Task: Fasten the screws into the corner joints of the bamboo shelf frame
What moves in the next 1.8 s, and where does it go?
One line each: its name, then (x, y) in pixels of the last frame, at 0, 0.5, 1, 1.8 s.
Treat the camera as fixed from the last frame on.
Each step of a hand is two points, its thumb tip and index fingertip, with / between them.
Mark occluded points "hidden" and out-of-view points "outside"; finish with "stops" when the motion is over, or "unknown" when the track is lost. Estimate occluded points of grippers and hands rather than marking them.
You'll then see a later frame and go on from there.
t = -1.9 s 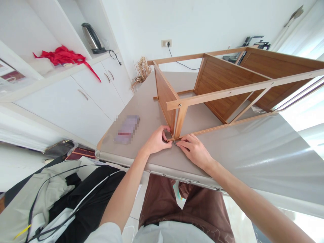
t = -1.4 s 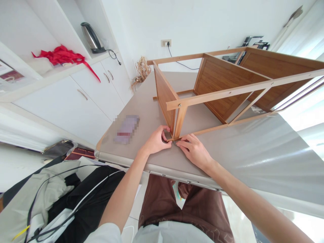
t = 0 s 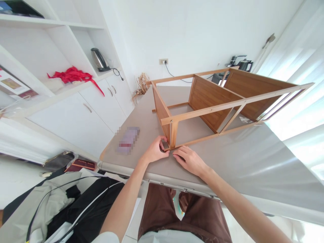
small metal hex key: (172, 153) (180, 133) (175, 124) (175, 124)
left hand: (169, 152)/(167, 141) (170, 130)/(167, 109) (169, 123)/(173, 115) (169, 123)/(172, 115)
right hand: (177, 156)/(174, 156) (186, 140)/(182, 138) (181, 130)/(176, 127) (180, 129)/(175, 127)

